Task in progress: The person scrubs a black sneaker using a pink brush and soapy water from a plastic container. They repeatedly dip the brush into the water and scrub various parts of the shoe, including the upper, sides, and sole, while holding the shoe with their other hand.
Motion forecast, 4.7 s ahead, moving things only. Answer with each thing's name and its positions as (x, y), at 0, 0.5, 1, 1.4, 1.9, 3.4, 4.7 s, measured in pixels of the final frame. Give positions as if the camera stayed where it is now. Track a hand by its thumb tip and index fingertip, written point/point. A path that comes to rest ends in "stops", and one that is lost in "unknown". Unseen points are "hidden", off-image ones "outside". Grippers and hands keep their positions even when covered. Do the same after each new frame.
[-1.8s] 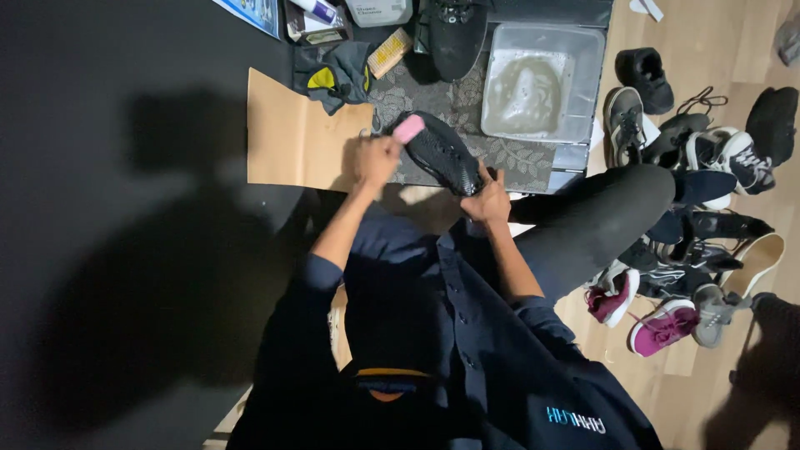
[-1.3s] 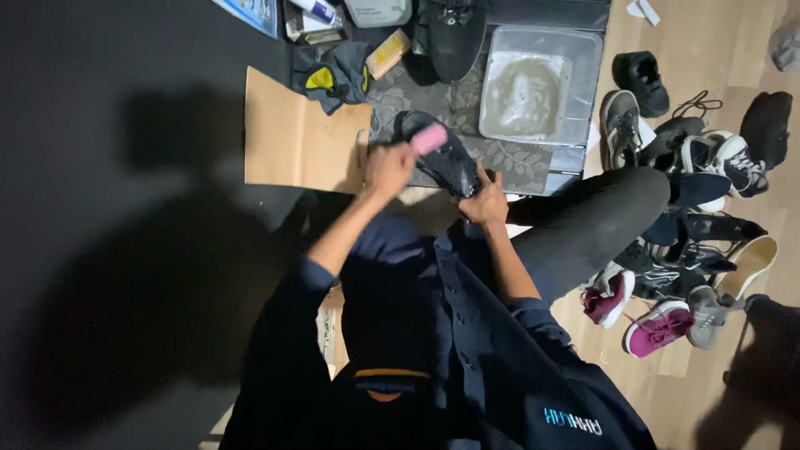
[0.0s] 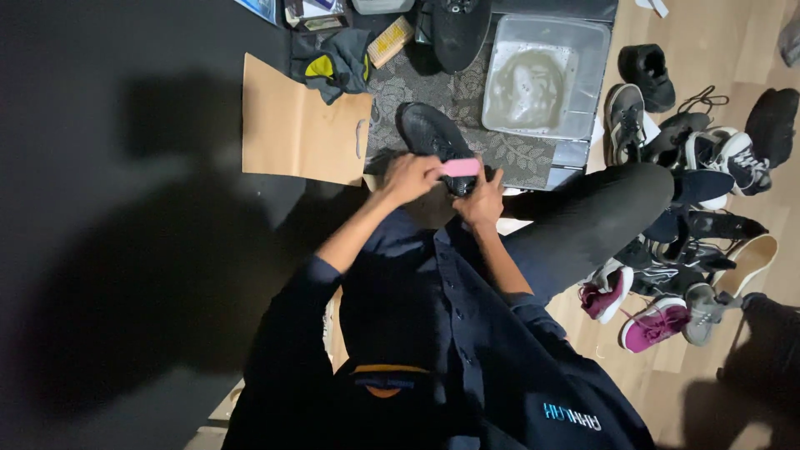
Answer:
pink scrubbing brush: (456, 167) (453, 161) (452, 154) (367, 97) (369, 86) (482, 162) (476, 173)
left hand: (427, 161)/(430, 158) (423, 148)/(423, 150) (423, 158)/(425, 154) (363, 117)/(361, 114) (369, 98)/(363, 111) (451, 182)/(444, 174) (460, 152)/(440, 157)
right hand: (453, 201)/(475, 156) (449, 189)/(477, 164) (447, 194)/(470, 177) (449, 194)/(467, 176) (449, 192)/(466, 176) (480, 181)/(477, 181) (477, 193)/(478, 198)

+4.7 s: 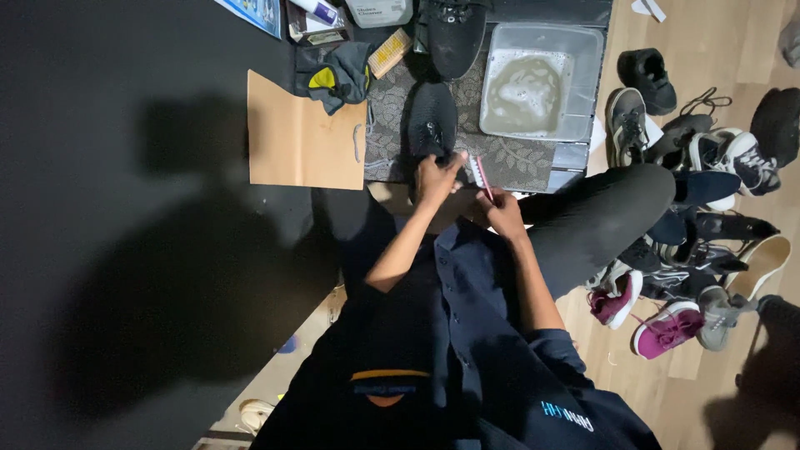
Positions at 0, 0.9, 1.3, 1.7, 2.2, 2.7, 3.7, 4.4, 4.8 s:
black sneaker with white lettering: (431, 135) (426, 109) (424, 109) (425, 148) (429, 163) (435, 158) (440, 158) (442, 163) (444, 163)
pink scrubbing brush: (479, 174) (475, 171) (472, 174) (449, 187) (441, 182) (476, 155) (420, 171) (460, 155) (468, 152)
left hand: (462, 153)/(442, 159) (413, 122)/(411, 128) (424, 132)/(413, 123) (412, 135)/(404, 145) (403, 159)/(405, 161) (402, 147)/(417, 158) (400, 152)/(416, 162) (417, 165)/(419, 173) (424, 189)/(427, 186)
right hand: (480, 194)/(481, 199) (481, 191)/(478, 199) (476, 194)/(473, 192) (463, 204)/(462, 209) (452, 192)/(458, 197) (480, 172)/(485, 186) (447, 178)/(449, 184) (471, 163)/(482, 182) (472, 157)/(480, 175)

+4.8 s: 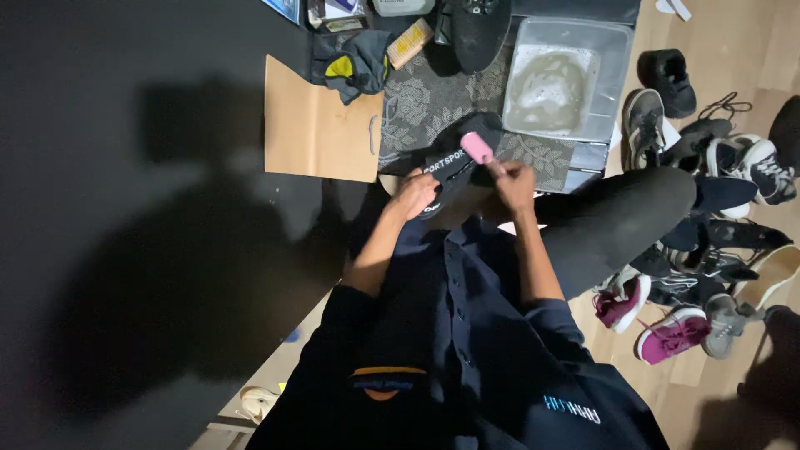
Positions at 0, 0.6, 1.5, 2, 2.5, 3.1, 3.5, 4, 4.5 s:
black sneaker with white lettering: (454, 162) (451, 155) (454, 154) (453, 156) (451, 155) (446, 142) (435, 139) stops
pink scrubbing brush: (480, 151) (437, 172) (440, 168) (454, 160) (479, 139) (504, 124) (544, 87) (541, 89) (488, 108)
left hand: (433, 187)/(436, 184) (416, 177)/(425, 173) (419, 182)/(420, 180) (418, 186)/(418, 183) (421, 184)/(420, 181) (416, 176)/(413, 175) (416, 168)/(414, 169) (406, 144)/(415, 154) (417, 149)/(423, 149)
right hand: (484, 157)/(491, 175) (457, 174)/(471, 187) (469, 172)/(470, 175) (467, 180)/(470, 184) (479, 161)/(483, 173) (519, 139)/(520, 154) (558, 101)/(558, 98) (550, 111)/(557, 111) (511, 121)/(506, 105)

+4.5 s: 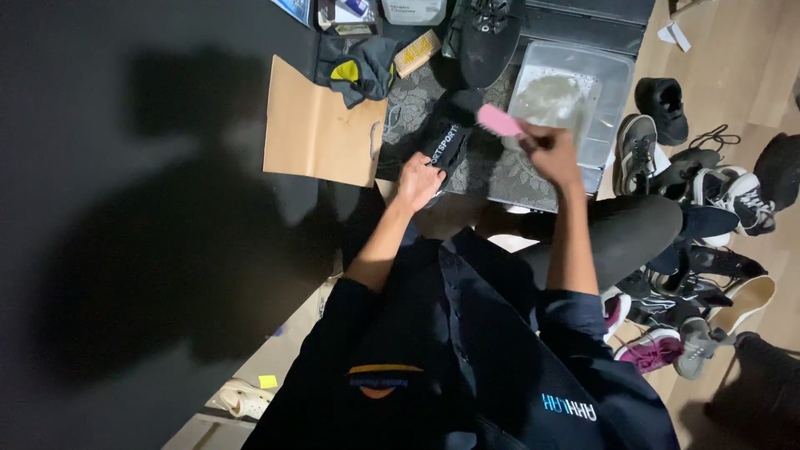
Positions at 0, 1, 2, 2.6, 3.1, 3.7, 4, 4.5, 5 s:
black sneaker with white lettering: (445, 143) (458, 142) (457, 140) (459, 141) (456, 139) (459, 140) (457, 143) (462, 137) (461, 144)
pink scrubbing brush: (501, 122) (482, 137) (458, 153) (456, 152) (459, 149) (462, 141) (474, 133) (453, 154) (470, 146)
left hand: (426, 156)/(432, 156) (425, 149)/(444, 147) (419, 151)/(436, 150) (419, 152)/(428, 160) (419, 151)/(433, 152) (418, 150)/(441, 146) stops
right hand: (523, 138)/(519, 122) (493, 152)/(495, 137) (472, 170)/(470, 158) (478, 157)/(482, 145) (468, 168)/(469, 156) (482, 150)/(487, 142) (483, 147)/(489, 137) (466, 166)/(468, 151) (474, 160)/(479, 148)

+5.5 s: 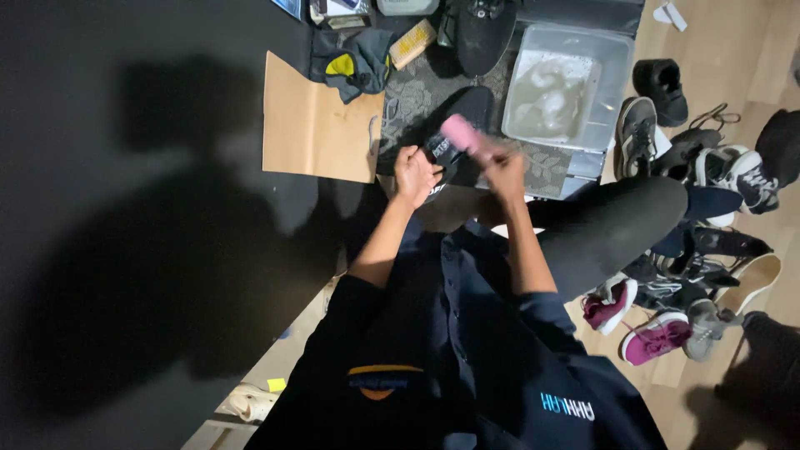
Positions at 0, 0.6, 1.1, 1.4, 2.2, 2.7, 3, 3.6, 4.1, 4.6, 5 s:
pink scrubbing brush: (464, 135) (463, 132) (472, 143) (446, 161) (458, 154) (477, 136) (488, 126) (483, 134) (483, 127) (455, 149) (457, 146)
left hand: (414, 143)/(438, 141) (417, 143)/(439, 141) (441, 156)/(443, 148) (441, 164)/(446, 152) (441, 162)/(446, 145) (443, 165)/(445, 139) (440, 172)/(442, 138) (461, 161)/(442, 144) (437, 155)/(434, 151) (442, 161)/(438, 157) (442, 160)/(434, 161)
right hand: (478, 147)/(483, 137) (472, 150)/(478, 138) (480, 159)/(482, 162) (461, 168)/(463, 171) (473, 162)/(472, 163) (494, 149)/(494, 154) (493, 143)/(493, 147) (492, 150)/(492, 158) (477, 145)/(482, 157) (472, 148)/(478, 160) (479, 148)/(483, 160)

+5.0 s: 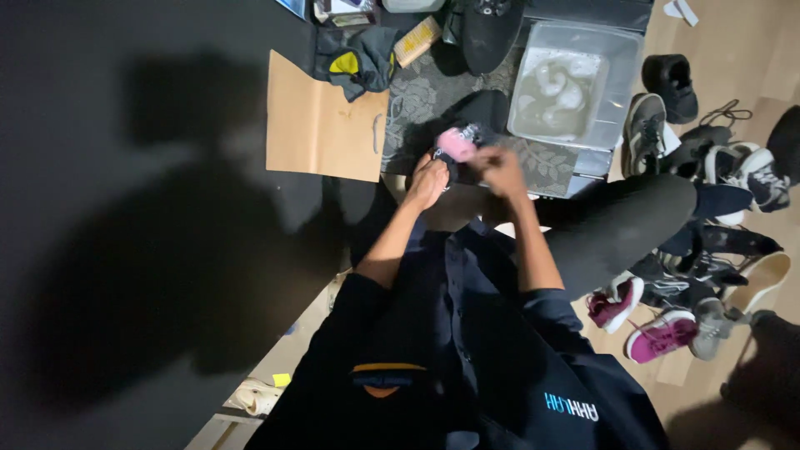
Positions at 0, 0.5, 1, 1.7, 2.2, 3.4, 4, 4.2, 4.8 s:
black sneaker with white lettering: (464, 139) (466, 140) (458, 139) (436, 132) (432, 129) (403, 131) (437, 102) (461, 110) (460, 129)
pink scrubbing brush: (460, 146) (494, 130) (499, 135) (554, 93) (556, 94) (573, 97) (476, 111) (481, 86) (484, 102)
left hand: (445, 161)/(436, 161) (447, 163)/(444, 158) (438, 162)/(443, 154) (408, 150)/(405, 143) (431, 119)/(436, 109) (393, 150)/(399, 138) (400, 133)/(426, 121) (419, 123)/(447, 112) (430, 131)/(457, 119)
right hand: (482, 148)/(486, 161) (486, 150)/(488, 155) (505, 141)/(511, 158) (556, 110)/(559, 115) (552, 106)/(565, 106) (575, 114)/(583, 93) (488, 127)/(493, 97) (492, 108)/(495, 79) (500, 116)/(502, 92)

